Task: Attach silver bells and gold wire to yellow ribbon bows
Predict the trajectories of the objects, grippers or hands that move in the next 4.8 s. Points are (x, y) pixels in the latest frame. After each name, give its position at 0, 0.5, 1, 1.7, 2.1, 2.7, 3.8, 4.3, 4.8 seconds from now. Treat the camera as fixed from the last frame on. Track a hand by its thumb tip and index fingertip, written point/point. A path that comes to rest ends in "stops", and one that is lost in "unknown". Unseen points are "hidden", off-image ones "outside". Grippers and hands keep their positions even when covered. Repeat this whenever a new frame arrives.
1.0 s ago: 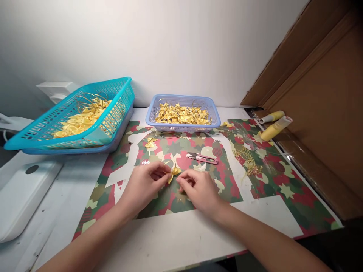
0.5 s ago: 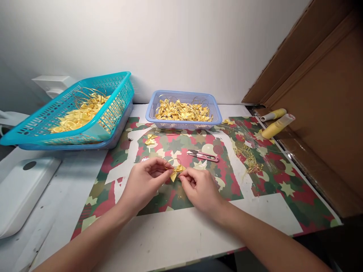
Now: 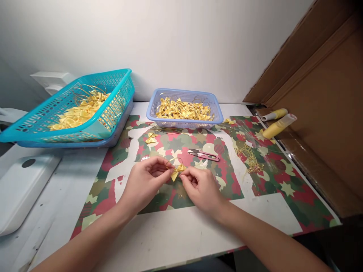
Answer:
thin gold wire: (179, 162) (179, 163) (179, 162) (173, 158) (171, 159) (172, 160) (174, 163) stops
left hand: (176, 170)/(171, 169) (177, 171)/(172, 171) (177, 171)/(173, 171) (177, 171)/(175, 171) (176, 171)/(174, 171) (175, 171)/(174, 172) (174, 172)/(174, 175) (172, 173)/(174, 177) (173, 172)/(173, 178)

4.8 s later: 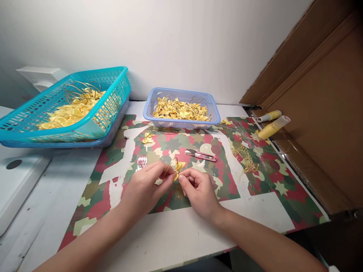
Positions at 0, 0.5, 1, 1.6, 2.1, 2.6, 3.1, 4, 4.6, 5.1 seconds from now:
thin gold wire: (172, 161) (173, 161) (174, 158) (166, 163) (169, 162) (171, 171) (171, 171) hidden hidden (171, 165)
left hand: (171, 173)/(171, 179) (172, 174)/(172, 180) (173, 171)/(172, 176) (176, 174)/(173, 174) (176, 169)/(174, 170) (171, 171)/(174, 171) (172, 170)/(173, 172) (180, 172)/(180, 182) (178, 176)/(173, 185) (175, 172)/(167, 182)
right hand: (179, 176)/(180, 185) (178, 176)/(178, 183) (179, 175)/(177, 178) (179, 175)/(177, 184) (181, 176)/(178, 185) (179, 178)/(178, 187) (179, 178)/(177, 187) (177, 176)/(174, 186) (176, 179)/(175, 190) (184, 176)/(181, 161)

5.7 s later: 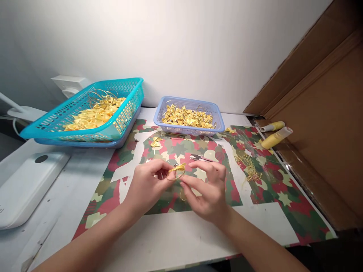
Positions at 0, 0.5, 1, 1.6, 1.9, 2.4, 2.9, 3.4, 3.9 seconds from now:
yellow ribbon bow with silver bell: (178, 168) (178, 179) (181, 175) (180, 175) (181, 178) (184, 197) (182, 177) (179, 170) (180, 169)
thin gold wire: (176, 176) (182, 189) (193, 168) (210, 143) (220, 135) (208, 145) (188, 149) (182, 149) (185, 162)
left hand: (173, 171)/(171, 177) (175, 177)/(176, 182) (177, 176)/(175, 182) (176, 178)/(173, 183) (178, 181)/(174, 186) (177, 204)/(180, 186) (177, 129)/(179, 144) (183, 157)/(186, 170) (181, 161)/(180, 177)
right hand: (193, 179)/(184, 178) (184, 174)/(180, 177) (212, 154)/(210, 159) (241, 109)/(239, 114) (255, 96)/(250, 95) (226, 109)/(224, 110) (201, 145)/(199, 145) (186, 152)/(184, 148) (189, 162)/(190, 168)

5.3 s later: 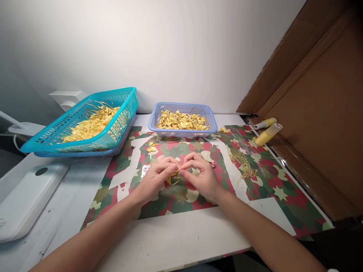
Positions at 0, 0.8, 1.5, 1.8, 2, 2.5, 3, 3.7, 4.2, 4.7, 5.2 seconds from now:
yellow ribbon bow with silver bell: (172, 178) (172, 174) (171, 175) (170, 176) (170, 175) (171, 174) (174, 170) (177, 169) (179, 170) stops
thin gold wire: (178, 175) (181, 167) (187, 162) (187, 164) (188, 161) (193, 158) (194, 155) (198, 155) (204, 149) (206, 148) (207, 148)
left hand: (178, 166)/(180, 179) (172, 173)/(167, 178) (171, 174)/(166, 180) (173, 173)/(168, 176) (169, 174)/(168, 177) (166, 178)/(172, 180) (169, 170)/(172, 172) (180, 160)/(180, 162) (193, 164)/(189, 166) (184, 167)/(184, 170) (183, 167)/(181, 171)
right hand: (179, 170)/(179, 174) (191, 158)/(190, 161) (204, 146)/(204, 150) (201, 147)/(201, 151) (204, 145)/(203, 149) (211, 141)/(210, 146) (215, 139)/(216, 144) (218, 137)/(217, 141) (220, 135)/(219, 138) (227, 132)/(226, 136) (228, 132)/(227, 136)

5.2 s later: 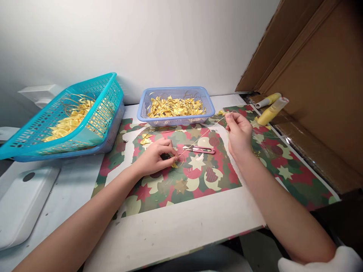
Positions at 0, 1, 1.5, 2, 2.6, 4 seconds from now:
thin gold wire: (204, 134) (179, 160) (178, 156) (179, 156) (180, 159) (184, 156)
left hand: (179, 157)/(178, 161) (175, 157)/(175, 161) (172, 150)/(174, 152) (175, 159)/(174, 156) (168, 161)/(175, 158) (170, 160)/(172, 159)
right hand: (226, 113)/(225, 118) (182, 153)/(183, 157) (183, 153)/(184, 157) (186, 152)/(186, 156) (187, 157)/(190, 161) (195, 152)/(199, 156)

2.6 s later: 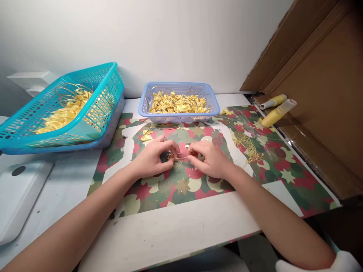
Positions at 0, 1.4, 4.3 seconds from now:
yellow ribbon bow with silver bell: (172, 158) (174, 162) (194, 167)
thin gold wire: (183, 158) (187, 155) (204, 157)
pink thread snips: (201, 149) (201, 149) (282, 128)
left hand: (170, 160)/(177, 157) (172, 159)/(174, 158) (183, 165)/(187, 169)
right hand: (190, 157)/(193, 161) (199, 152)/(203, 156) (271, 113)/(273, 122)

